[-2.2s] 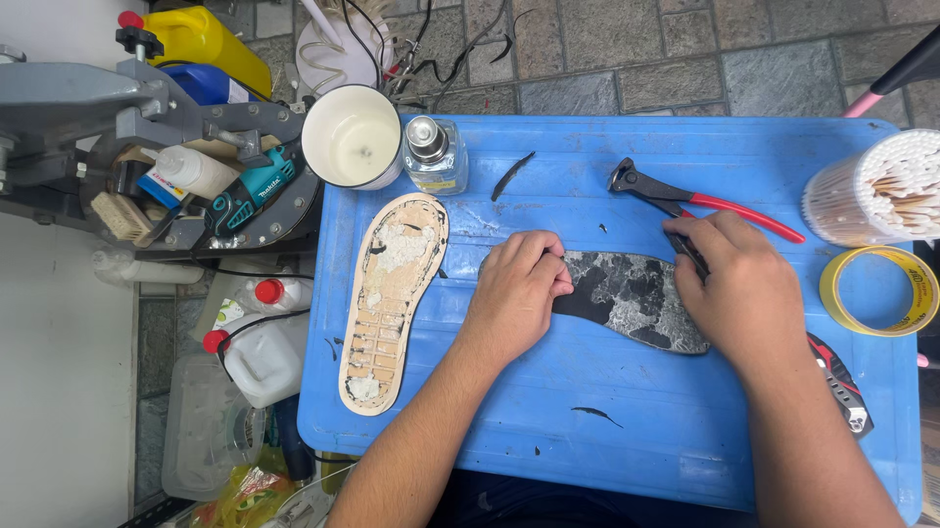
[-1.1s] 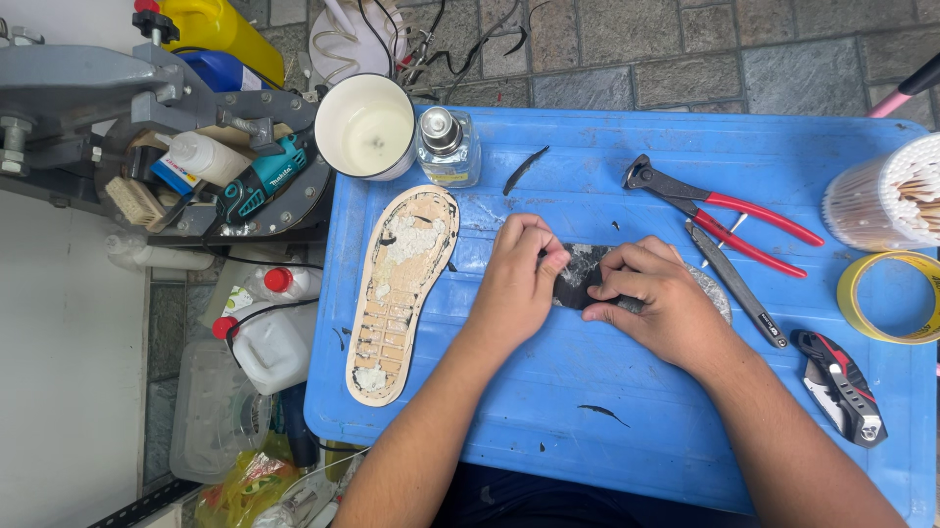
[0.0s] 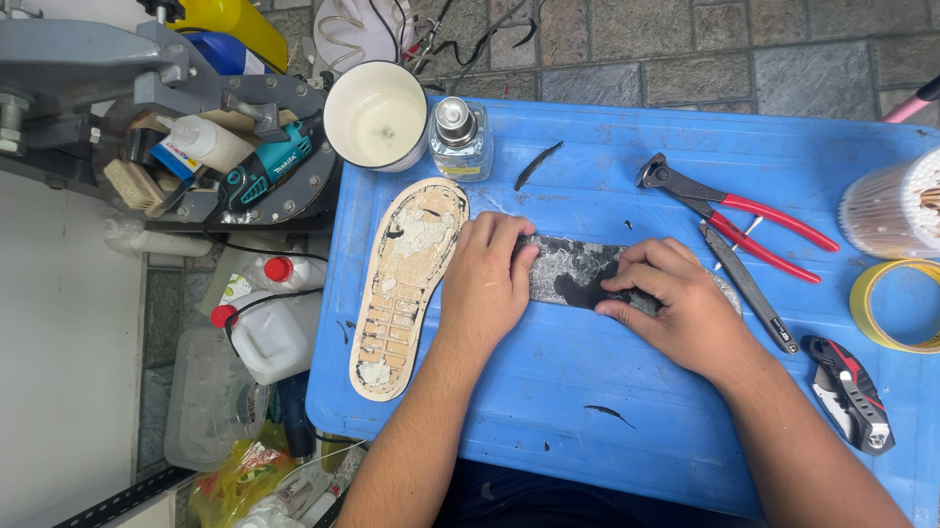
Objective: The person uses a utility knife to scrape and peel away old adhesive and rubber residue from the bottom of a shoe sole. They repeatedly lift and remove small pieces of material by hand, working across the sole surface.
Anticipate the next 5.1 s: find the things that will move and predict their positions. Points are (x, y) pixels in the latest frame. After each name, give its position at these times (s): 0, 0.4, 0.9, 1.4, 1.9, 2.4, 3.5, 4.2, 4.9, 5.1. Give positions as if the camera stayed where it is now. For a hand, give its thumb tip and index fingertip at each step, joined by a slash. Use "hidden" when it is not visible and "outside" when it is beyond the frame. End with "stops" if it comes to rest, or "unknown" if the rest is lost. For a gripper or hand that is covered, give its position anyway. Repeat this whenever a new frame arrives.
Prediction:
black and grey worn shoe sole: (599, 279) (606, 290) (619, 300) (616, 303) (630, 317) (619, 323) (614, 313) (607, 312) (633, 283) (603, 297)
left hand: (533, 248)/(528, 232) (575, 273)/(574, 260) (600, 279)/(601, 241) (591, 334)/(569, 266) (624, 304)/(616, 285) (618, 302)/(604, 303) (588, 279)/(593, 260) (580, 265)/(577, 268) (580, 265)/(550, 238) (588, 267)/(565, 228)
right hand: (599, 317)/(605, 289) (618, 306)/(627, 249) (619, 316)/(632, 248) (616, 325)/(625, 254) (647, 296)/(645, 282) (633, 300)/(626, 290) (630, 298)/(624, 284) (627, 298)/(625, 273) (677, 274)/(689, 223) (641, 305)/(642, 259)

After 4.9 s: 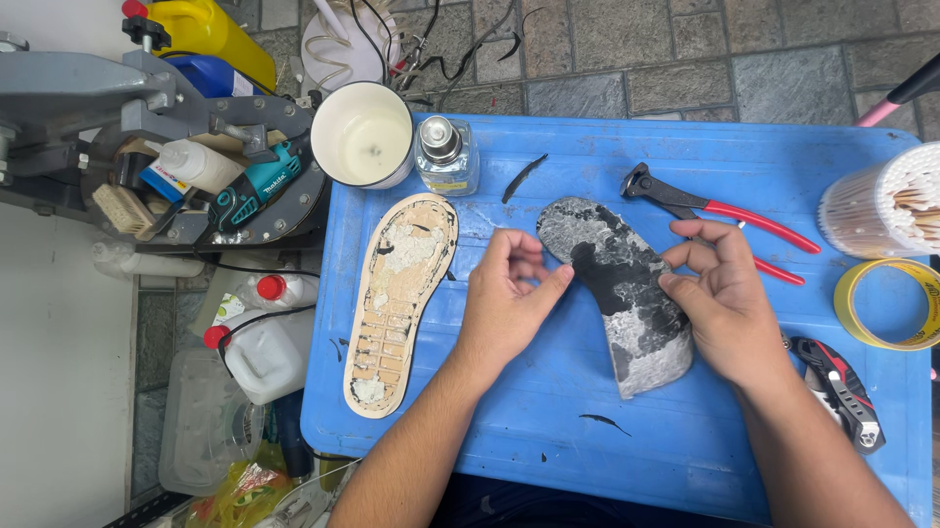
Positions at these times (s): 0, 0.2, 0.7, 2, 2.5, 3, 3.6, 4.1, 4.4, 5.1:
black and grey worn shoe sole: (623, 290) (594, 305) (577, 324) (575, 339) stops
slim black and red utility knife: (742, 294) (742, 294) (732, 283) (652, 305) (649, 306) (654, 303) (656, 305) (658, 295) (652, 305) (654, 305)
left hand: (570, 274)/(540, 247) (578, 276)/(554, 238) (576, 301)/(574, 251) (579, 313)/(586, 269) (581, 310)/(588, 266) (584, 314)/(583, 252) (585, 312)/(579, 241) (585, 312)/(571, 242) stops
right hand: (666, 280)/(676, 230) (631, 312)/(631, 267) (696, 280)/(719, 249) (605, 317)/(584, 288) (601, 315)/(577, 283) (605, 307)/(583, 277) (606, 316)/(580, 288) (603, 287)/(590, 261) (610, 316)/(583, 283) (599, 314)/(582, 283)

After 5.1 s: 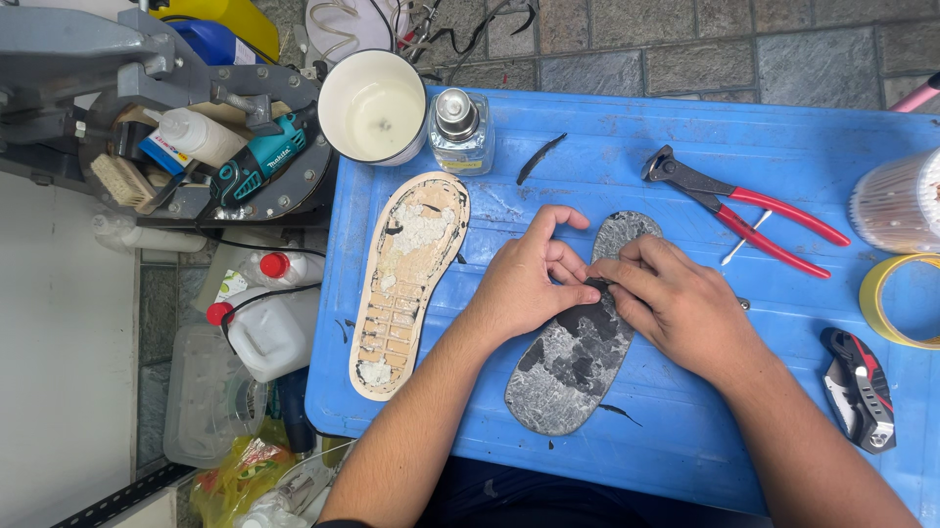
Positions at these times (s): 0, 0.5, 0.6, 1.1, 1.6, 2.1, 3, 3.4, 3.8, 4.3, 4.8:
slim black and red utility knife: (668, 293) (680, 290) (685, 290) (683, 296) (687, 297) (694, 289) (687, 296) (692, 290) (688, 300) stops
left hand: (599, 298)/(583, 227) (593, 302)/(590, 230) (594, 313)/(607, 245) (591, 294)/(604, 250) (595, 288)/(598, 241) (595, 290)/(593, 244) (593, 289)/(575, 247) (594, 291)/(577, 250) (595, 290)/(578, 257) (598, 289)/(572, 260) (597, 289)/(575, 267)
right hand: (612, 302)/(595, 270) (633, 303)/(610, 266) (632, 308)/(610, 272) (631, 312)/(606, 275) (631, 305)/(604, 274) (638, 280)/(621, 251) (632, 305)/(605, 273) (634, 280)/(617, 251) (632, 303)/(607, 275) (628, 298)/(614, 271) (634, 306)/(608, 276)

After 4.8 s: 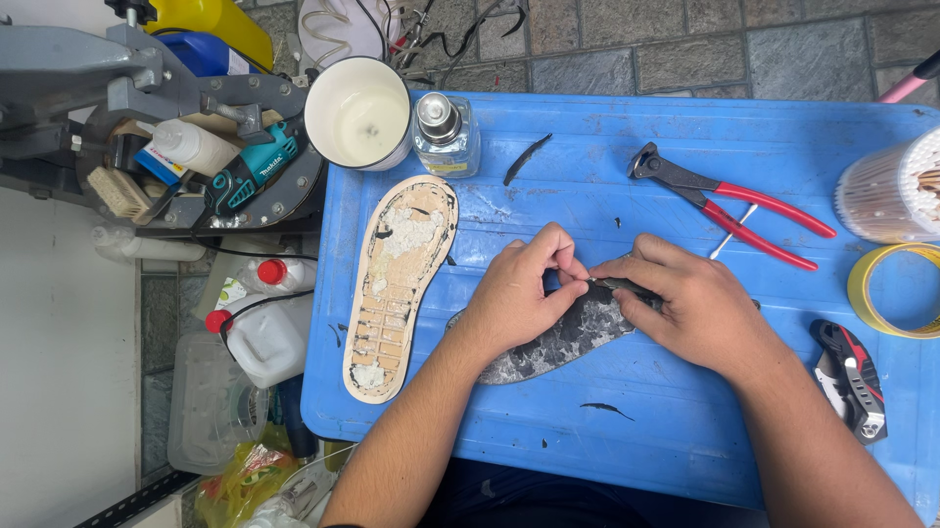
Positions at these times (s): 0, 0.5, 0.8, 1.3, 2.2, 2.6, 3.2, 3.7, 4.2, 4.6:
black and grey worn shoe sole: (571, 321) (574, 322) (573, 322) (572, 322) (572, 323) (572, 323) (566, 306) (573, 293) (569, 295) (568, 302)
slim black and red utility knife: (674, 295) (675, 292) (678, 296) (676, 297) (677, 297) (678, 294) (767, 285) (752, 293) stops
left hand: (584, 287)/(562, 265) (587, 286)/(560, 268) (585, 287)/(567, 265) (588, 285)/(559, 267) (589, 287)/(561, 273) (588, 286)/(562, 272) (583, 276)/(586, 263) (605, 282)/(597, 276) (611, 286)/(598, 283) (602, 287)/(593, 283)
right hand: (622, 303)/(595, 274) (621, 293)/(601, 264) (625, 304)/(601, 275) (613, 298)/(600, 271) (618, 302)/(597, 272) (615, 289)/(603, 262) (725, 245)/(732, 233) (626, 295)/(622, 277) (621, 294)/(619, 276) (615, 298)/(607, 282)

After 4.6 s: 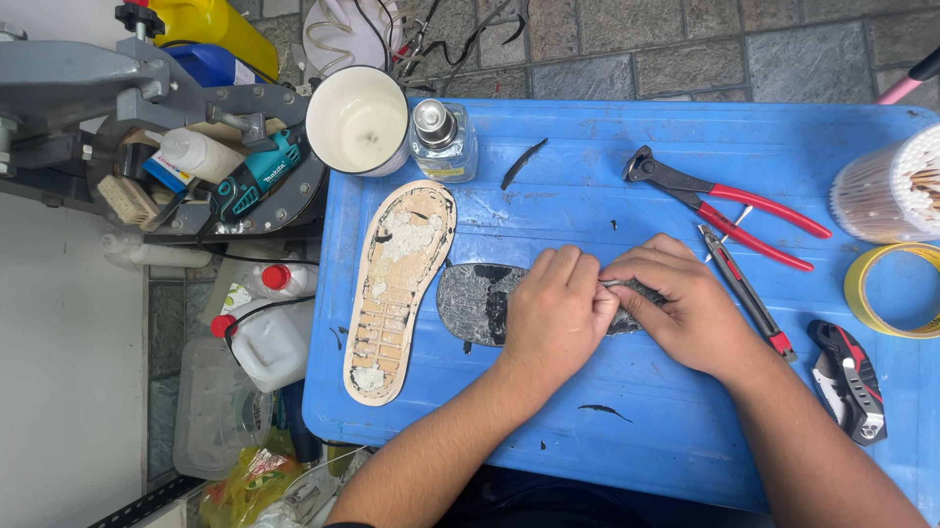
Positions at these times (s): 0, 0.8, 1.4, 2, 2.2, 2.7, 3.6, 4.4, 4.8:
left hand: (598, 287)/(589, 283) (585, 288)/(585, 269) (590, 267)/(587, 258) (594, 293)/(590, 280) (598, 307)/(588, 290) (582, 291)/(578, 274) stops
right hand: (611, 298)/(603, 282) (616, 295)/(606, 286) (611, 309)/(606, 289) (607, 299)/(600, 289) (607, 298)/(603, 293) (602, 285)/(600, 272) (597, 282)/(600, 268) (618, 264)/(617, 268) (596, 276)/(606, 268)

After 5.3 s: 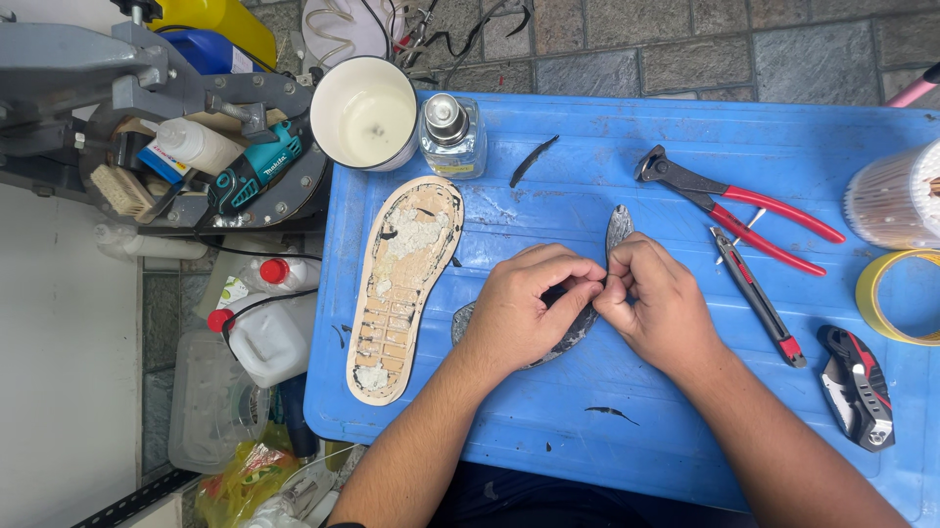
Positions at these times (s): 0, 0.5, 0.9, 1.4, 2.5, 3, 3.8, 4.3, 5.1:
black and grey worn shoe sole: (568, 308) (575, 306) (561, 299) (562, 296) (582, 314) (583, 315) (587, 314) (585, 313) (595, 320)
slim black and red utility knife: (758, 295) (758, 295) (760, 290) (708, 291) (662, 300) (663, 305) (665, 299) (662, 299) (685, 283)
left hand: (597, 289)/(598, 274) (584, 270)/(579, 259) (565, 268)/(564, 234) (602, 281)/(603, 245) (586, 273)/(587, 263) (588, 275)/(591, 263) (590, 275)/(591, 260) (587, 275)/(589, 263) (589, 278)/(589, 267)
right hand: (603, 280)/(618, 270) (643, 269)/(643, 271) (721, 264)/(740, 237) (666, 292)/(652, 265) (608, 296)/(607, 267) (606, 291)/(599, 258) (613, 278)/(606, 252) (608, 287)/(599, 254) (633, 259)/(628, 232)

